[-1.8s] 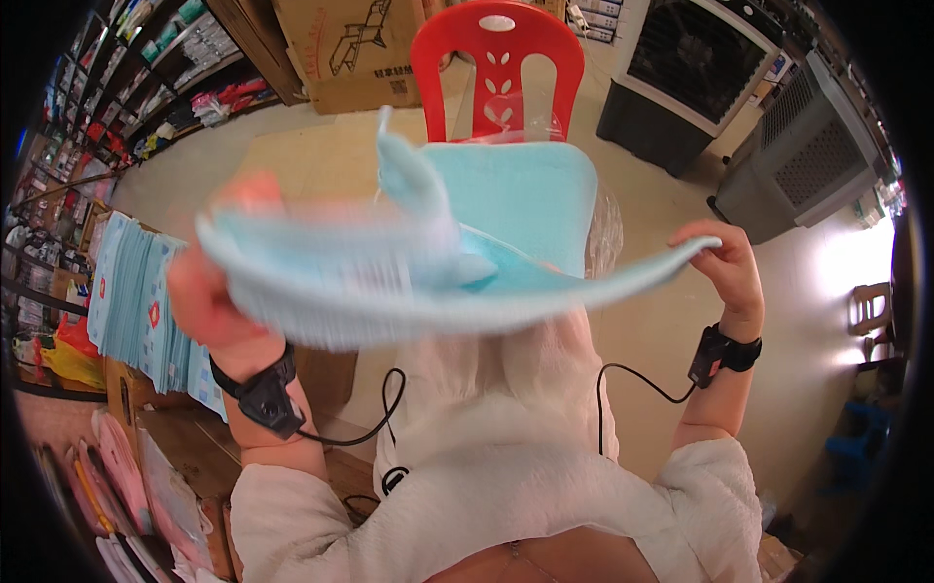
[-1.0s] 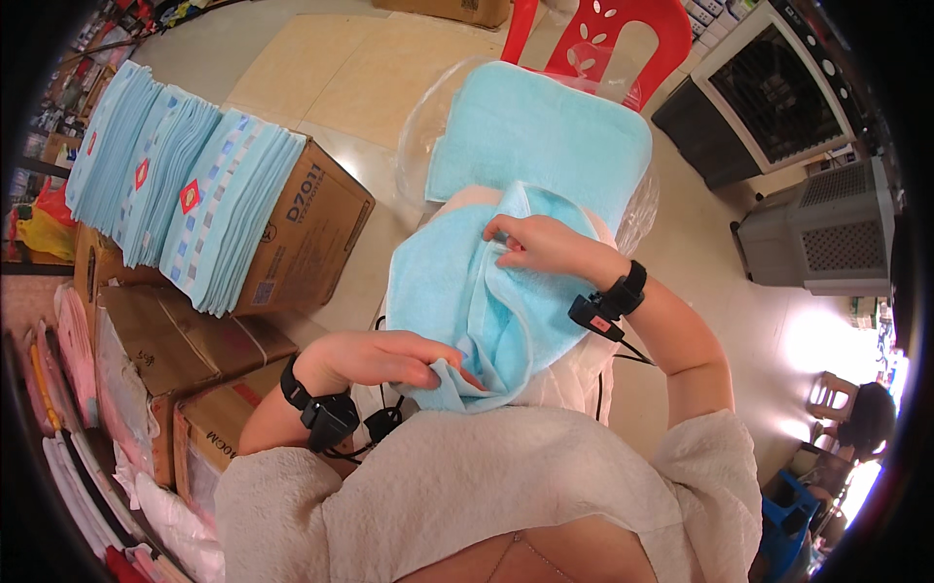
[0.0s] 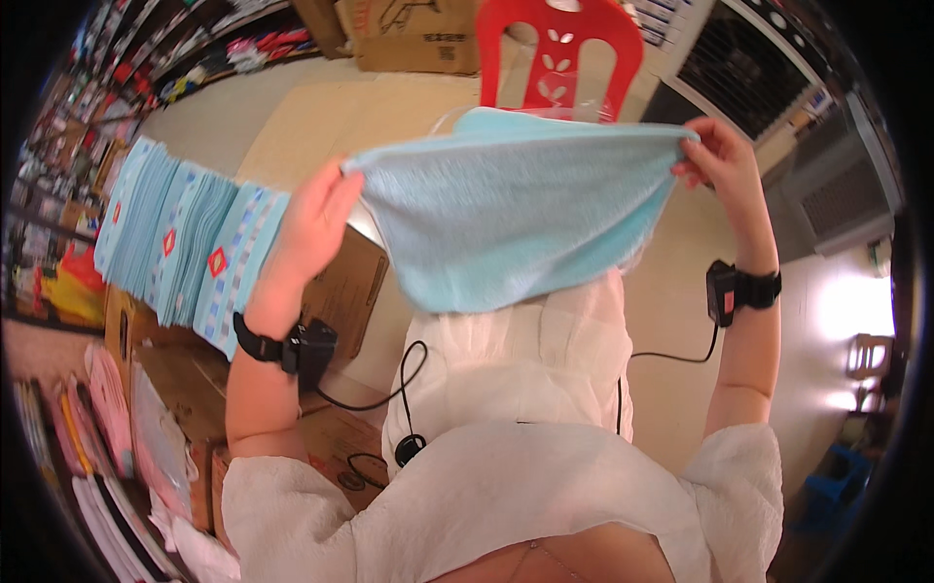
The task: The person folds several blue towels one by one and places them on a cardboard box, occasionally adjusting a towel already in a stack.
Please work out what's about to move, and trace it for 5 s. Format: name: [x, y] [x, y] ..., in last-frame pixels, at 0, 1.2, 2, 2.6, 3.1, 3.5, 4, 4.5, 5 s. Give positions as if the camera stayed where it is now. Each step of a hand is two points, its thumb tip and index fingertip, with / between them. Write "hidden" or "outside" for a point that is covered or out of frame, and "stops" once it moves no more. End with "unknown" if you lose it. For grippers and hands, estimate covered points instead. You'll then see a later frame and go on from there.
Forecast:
light blue towel with checkered stripes: [511, 211] [528, 281] [526, 309] [529, 317] [541, 321] [549, 196] [553, 364] [522, 337] [530, 332]
left hand: [355, 178]/[358, 170] [430, 170]/[430, 172] [425, 338]/[432, 333] [406, 374]/[407, 373] [386, 360]/[399, 334] [337, 145]/[347, 144] [308, 353]/[329, 349] [387, 296]/[390, 303] [437, 271]/[433, 263]
right hand: [688, 138]/[684, 134] [626, 189]/[631, 187] [622, 365]/[616, 360] [633, 388]/[629, 386] [665, 373]/[664, 349] [725, 183]/[721, 177] [748, 393]/[739, 381] [645, 298]/[645, 303] [624, 272]/[624, 264]

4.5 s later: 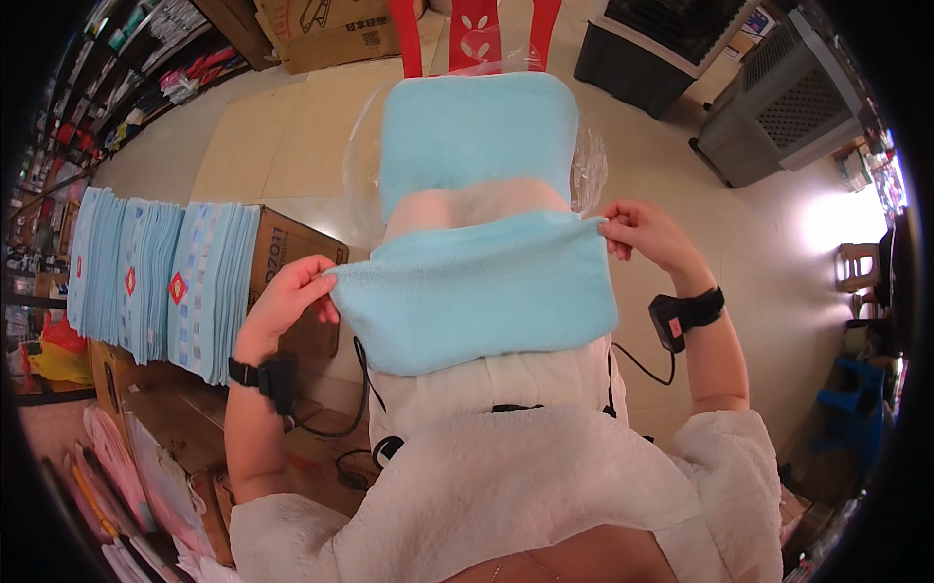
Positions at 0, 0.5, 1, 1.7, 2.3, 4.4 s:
light blue towel with checkered stripes: [479, 291] [491, 285] [486, 293] [485, 288] [481, 280] [487, 260]
left hand: [334, 280]/[340, 287] [383, 246]/[379, 239] [438, 258]/[438, 241] [414, 257]/[399, 258] [362, 250]/[355, 265] [345, 492]/[371, 519]
right hand: [604, 227]/[604, 232] [577, 207]/[576, 199] [523, 249]/[521, 230] [534, 243]/[536, 227] [566, 204]/[578, 216] [578, 252]/[574, 241]

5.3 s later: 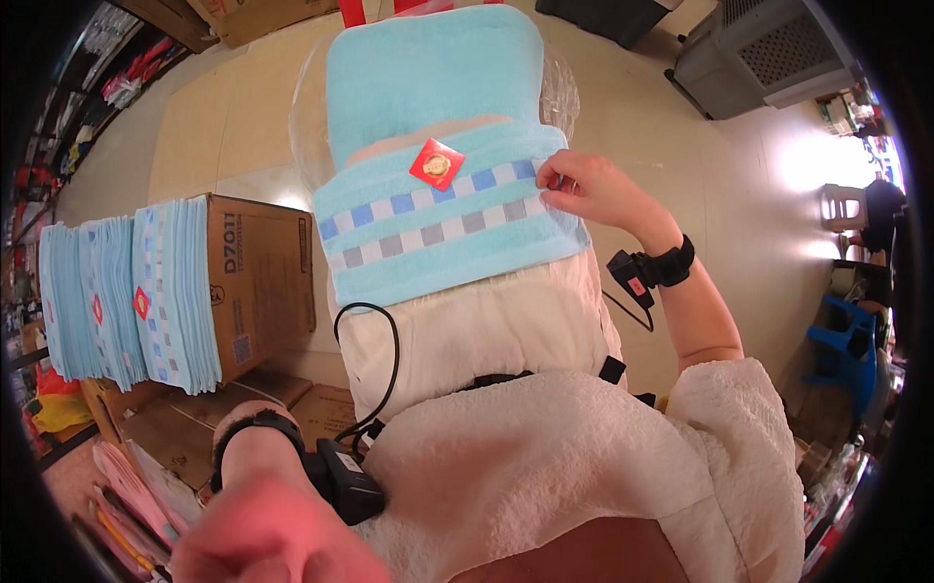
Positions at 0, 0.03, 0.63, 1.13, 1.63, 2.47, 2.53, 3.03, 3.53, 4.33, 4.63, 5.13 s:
light blue towel with checkered stripes: [450, 216] [443, 218] [430, 218] [273, 224] [136, 325] [160, 312] [160, 310] [154, 300] stops
light blue towel with checkered stripes: [433, 73] [433, 73] [433, 73] [433, 73] [433, 73] [433, 73] [433, 73] [433, 73] [433, 73] [428, 62] [425, 66] [422, 56]
left hand: outside [314, 533]/[297, 517] [331, 226]/[349, 232] [219, 272]/[234, 252] [152, 400]/[156, 387] [181, 381]/[180, 380] [182, 381]/[182, 381] [173, 363]/[159, 372] [341, 167]/[330, 172] [330, 207]/[332, 212] [327, 222]/[326, 225] [318, 146]/[316, 145]
right hand: [555, 203]/[554, 192] [557, 200]/[557, 188] [556, 176]/[555, 171] [435, 70]/[435, 69] [141, 204]/[152, 193] [175, 219]/[174, 195] [179, 221]/[175, 194] [420, 1]/[423, 6] [527, 157]/[525, 168] [525, 152]/[525, 158] [532, 158]/[535, 169] [545, 165]/[549, 172]

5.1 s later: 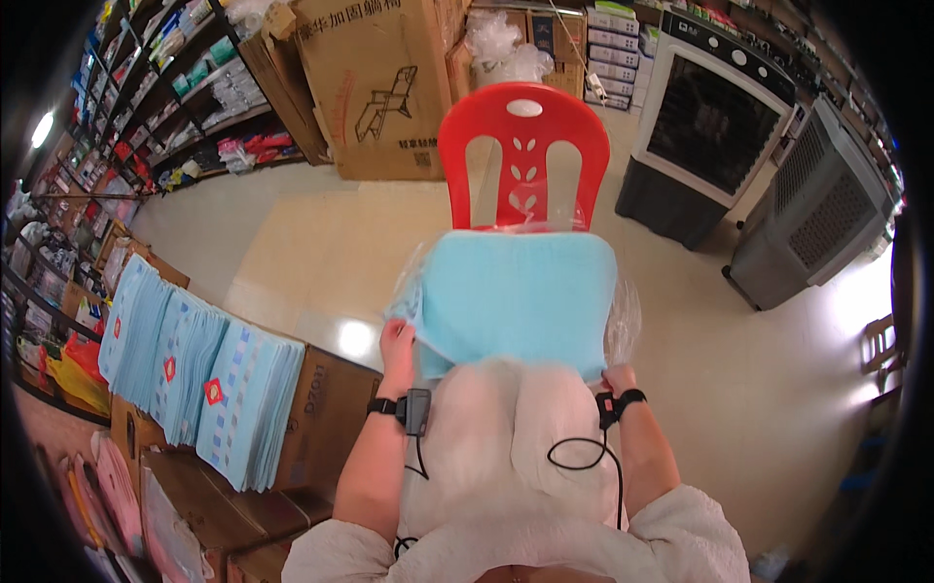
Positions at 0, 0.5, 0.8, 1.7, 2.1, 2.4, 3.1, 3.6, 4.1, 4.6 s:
light blue towel with checkered stripes: [517, 299] [531, 294] [533, 285] [476, 333] [462, 335] [459, 337] [462, 339] [473, 330] stops
left hand: [411, 329]/[410, 327] [493, 360]/[483, 344] [503, 345]/[486, 338] [472, 376]/[475, 336] [489, 393]/[499, 356] [481, 374]/[483, 344] [473, 371]/[478, 351] [478, 378]/[479, 370] [474, 375]/[472, 379] [477, 346]/[471, 354]
right hand: [600, 370]/[602, 377] [613, 313]/[613, 303] [527, 342]/[522, 315] [497, 368]/[491, 341] [496, 366]/[474, 340] [508, 348]/[497, 335] [483, 377]/[485, 374] [482, 379]/[487, 370] [482, 377]/[481, 369] [480, 344]/[485, 342]

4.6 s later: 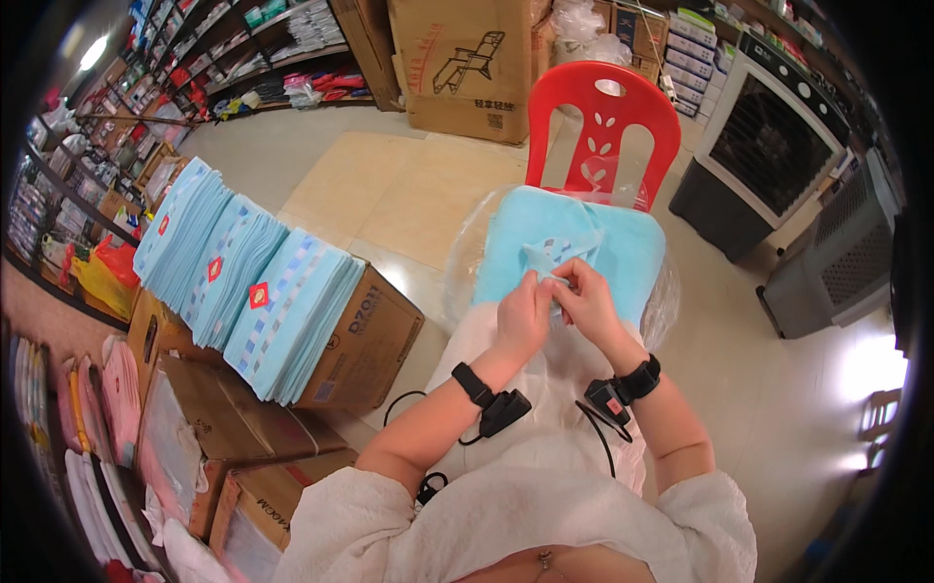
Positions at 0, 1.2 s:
light blue towel with checkered stripes: [565, 251] [567, 306]
left hand: [551, 284]/[542, 293] [376, 202]/[403, 193]
right hand: [553, 284]/[556, 284] [657, 383]/[658, 366]

